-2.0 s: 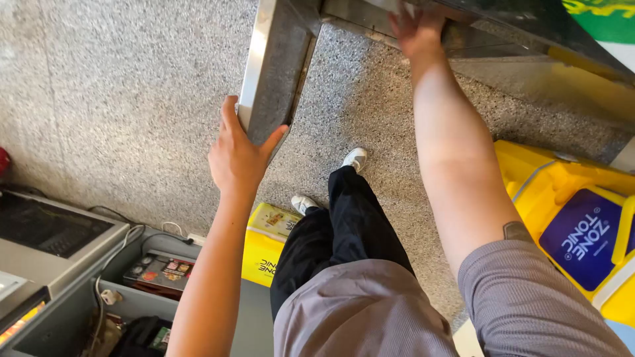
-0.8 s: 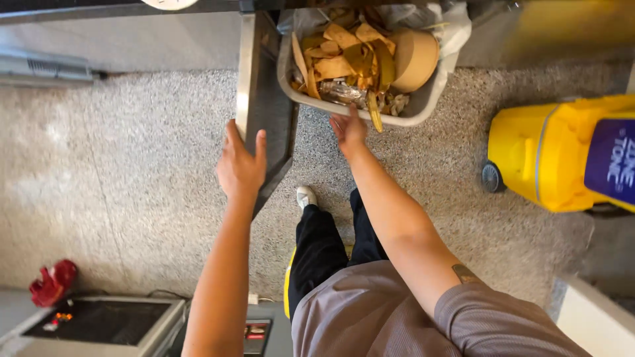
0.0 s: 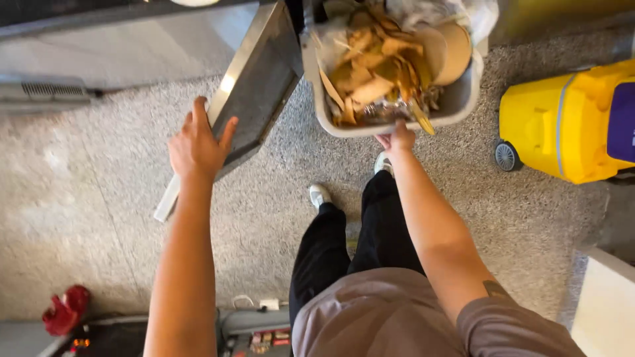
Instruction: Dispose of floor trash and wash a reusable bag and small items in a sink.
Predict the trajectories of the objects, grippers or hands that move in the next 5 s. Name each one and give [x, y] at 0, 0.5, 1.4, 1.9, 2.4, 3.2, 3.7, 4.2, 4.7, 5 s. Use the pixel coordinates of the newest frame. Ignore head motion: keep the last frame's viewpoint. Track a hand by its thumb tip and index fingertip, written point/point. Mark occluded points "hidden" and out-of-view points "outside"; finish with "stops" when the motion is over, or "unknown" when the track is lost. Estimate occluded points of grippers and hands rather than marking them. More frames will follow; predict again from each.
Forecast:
stainless steel cabinet door: [238, 104] [242, 90] [237, 135] stops
gray plastic trash bin: [395, 69] [383, 109] [399, 126] stops
crumpled white plastic bag: [461, 18] [461, 18] [474, 77] [438, 130] [430, 131] [427, 133] [420, 133] [415, 157] [417, 162] [416, 167]
clear plastic bin liner with scraps: [377, 74] [377, 74] [377, 74] [377, 142] [374, 143] [371, 152] [369, 161] [355, 163] [373, 157] [374, 159]
left hand: [235, 117]/[201, 100] [233, 101]/[197, 77] [331, 140]/[328, 127] [349, 151]/[347, 150] [376, 162]/[369, 150] [346, 120]/[343, 123] [373, 108]/[376, 108] [388, 164]/[384, 155] [365, 134]/[363, 138] [367, 109]/[363, 107]
right hand: [400, 117]/[390, 123] [390, 179]/[386, 183] [452, 95]/[470, 63] [421, 164]/[416, 155] [415, 160]/[417, 157] [417, 148]/[423, 139] [412, 153]/[416, 144] [409, 138]/[417, 109] [392, 162]/[392, 142] [397, 163]/[392, 145]

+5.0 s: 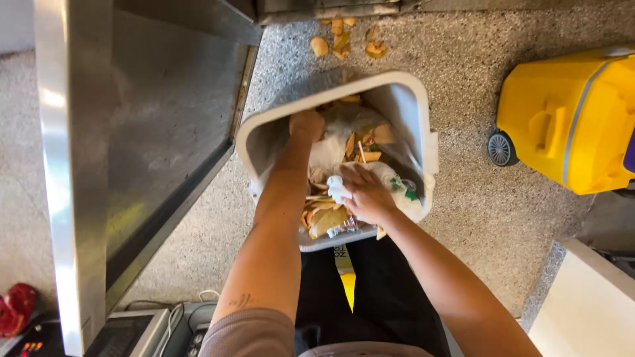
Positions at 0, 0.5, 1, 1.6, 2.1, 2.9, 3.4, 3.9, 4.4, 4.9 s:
gray plastic trash bin: [339, 159] [339, 159] [339, 159] [363, 140] [364, 136] [390, 115] [415, 140] [425, 149] [364, 121] [355, 129]
crumpled white plastic bag: [377, 188] [375, 181] [368, 159] [409, 124] stops
clear plastic bin liner with scraps: [342, 169] [341, 177] [331, 172] [352, 152] [367, 142] stops
left hand: [324, 128]/[321, 124] [323, 134]/[321, 133] [317, 145]/[312, 147] [287, 189]/[285, 180] [285, 180]/[291, 175] [329, 204]/[341, 196] [361, 213]/[357, 213] [363, 222]/[362, 224] [365, 195]/[364, 190] [378, 194]/[378, 187]
right hand: [344, 198]/[342, 177] [342, 186]/[335, 165] [329, 173]/[325, 154] [447, 179]/[449, 169] [462, 186]/[462, 181] [482, 151]/[478, 150] [485, 204]/[482, 200] [507, 199]/[502, 197] [551, 196]/[540, 193] [630, 148]/[623, 144]

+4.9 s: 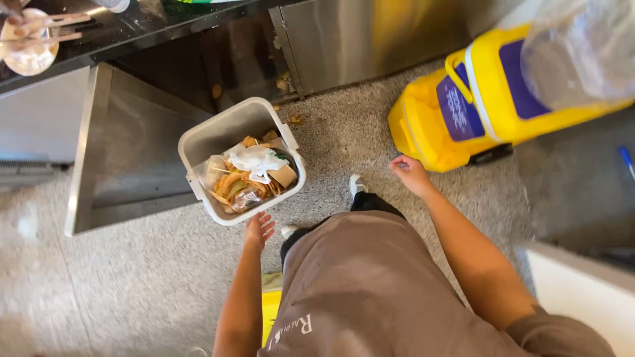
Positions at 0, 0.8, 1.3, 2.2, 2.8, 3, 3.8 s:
gray plastic trash bin: [242, 162] [295, 113] [230, 138] [215, 210] stops
browned curled fruit peel: hidden hidden [294, 99] [294, 99] [294, 99] [295, 89] [249, 18]
left hand: [259, 210]/[265, 209] [317, 136]/[313, 133] [290, 87]/[279, 88] [290, 94]/[293, 100] [245, 60]/[247, 64] [234, 40]/[234, 39] [273, 53]/[271, 55]
right hand: [391, 165]/[391, 165] [446, 98]/[439, 102] [459, 115]/[451, 119] [345, 48]/[343, 53] [288, 74]/[286, 66] [286, 83]/[280, 69] [238, 21]/[239, 14]

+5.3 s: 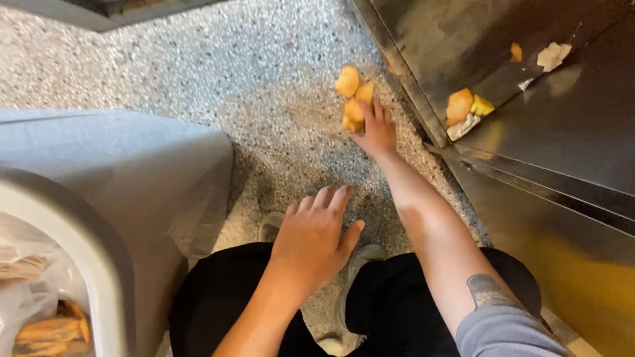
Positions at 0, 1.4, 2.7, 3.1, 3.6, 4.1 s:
bunch of orange and green peels: [355, 113] [259, 183] hidden hidden hidden hidden
oval orange peel pieces: [347, 81] [347, 81] [327, 91] [354, 174] [365, 178] [359, 177]
peel and wrapper scraps: [466, 111] [466, 111] [466, 111] [466, 111] [436, 116] [423, 126]
left hand: [361, 225]/[346, 186] [415, 176]/[396, 162] [345, 191]/[327, 159] [357, 196]/[342, 159] [360, 184]/[352, 160] [358, 185]/[346, 163]
right hand: [352, 137]/[363, 98] [226, 350]/[262, 220] [322, 95]/[331, 85] [348, 175]/[352, 151] [419, 144]/[420, 105] [423, 134]/[423, 104]

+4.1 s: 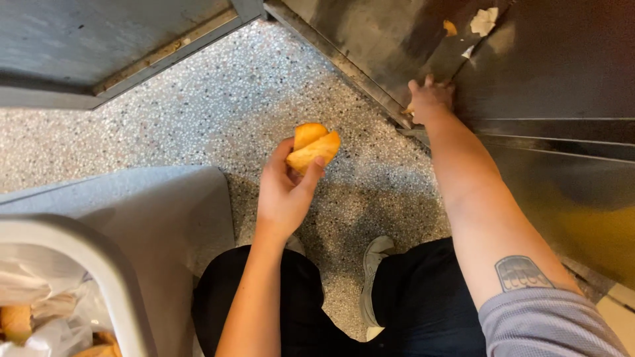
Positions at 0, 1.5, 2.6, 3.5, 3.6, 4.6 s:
oval orange peel pieces: [314, 148] [2, 259] hidden hidden hidden hidden
peel and wrapper scraps: [417, 109] [73, 215] hidden hidden hidden hidden
flat orange peel slice: [200, 208] [200, 208] [200, 208] [130, 20] [170, 95] hidden
left hand: [322, 159]/[312, 141] [28, 272]/outside [334, 147]/[313, 130] [325, 139]/[305, 138] [326, 138]/[310, 140] [264, 350]/[272, 336]
right hand: [417, 117]/[414, 86] [114, 226]/[105, 169] [343, 78]/[349, 57] [348, 65]/[342, 56] [368, 101]/[359, 87] outside

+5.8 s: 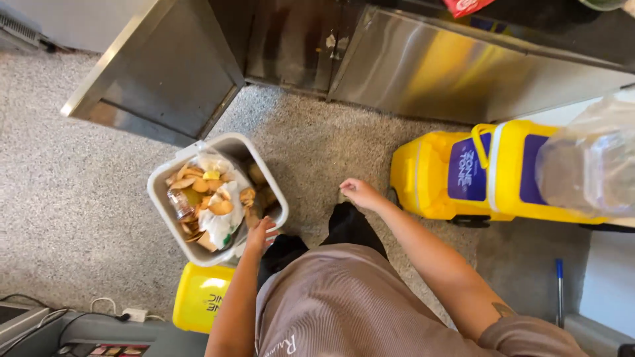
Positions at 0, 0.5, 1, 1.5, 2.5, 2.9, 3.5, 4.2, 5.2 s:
stainless steel cabinet door: [164, 74] [164, 74] [164, 74] [164, 74] [164, 74] [164, 74] [164, 74] [164, 74] [159, 35]
gray plastic trash bin: [218, 198] [218, 198] [223, 120] [233, 122] [250, 53] [236, 18] [237, 12] [263, 42] [271, 6]
left hand: [267, 216]/[272, 219] [226, 193]/[232, 198] [213, 177]/[223, 183] [212, 177]/[223, 173] [232, 113]/[241, 113] [224, 51]/[244, 59] [220, 47]/[242, 62] [136, 14]/outside [117, 52]/[98, 41]
right hand: [341, 191]/[341, 188] [276, 143]/[276, 144] [246, 74]/[249, 66] [248, 77]/[253, 83] outside/[279, 2] outside/[272, 7] [245, 48]/[245, 67] [267, 72]/[274, 93] [266, 104]/[266, 104]

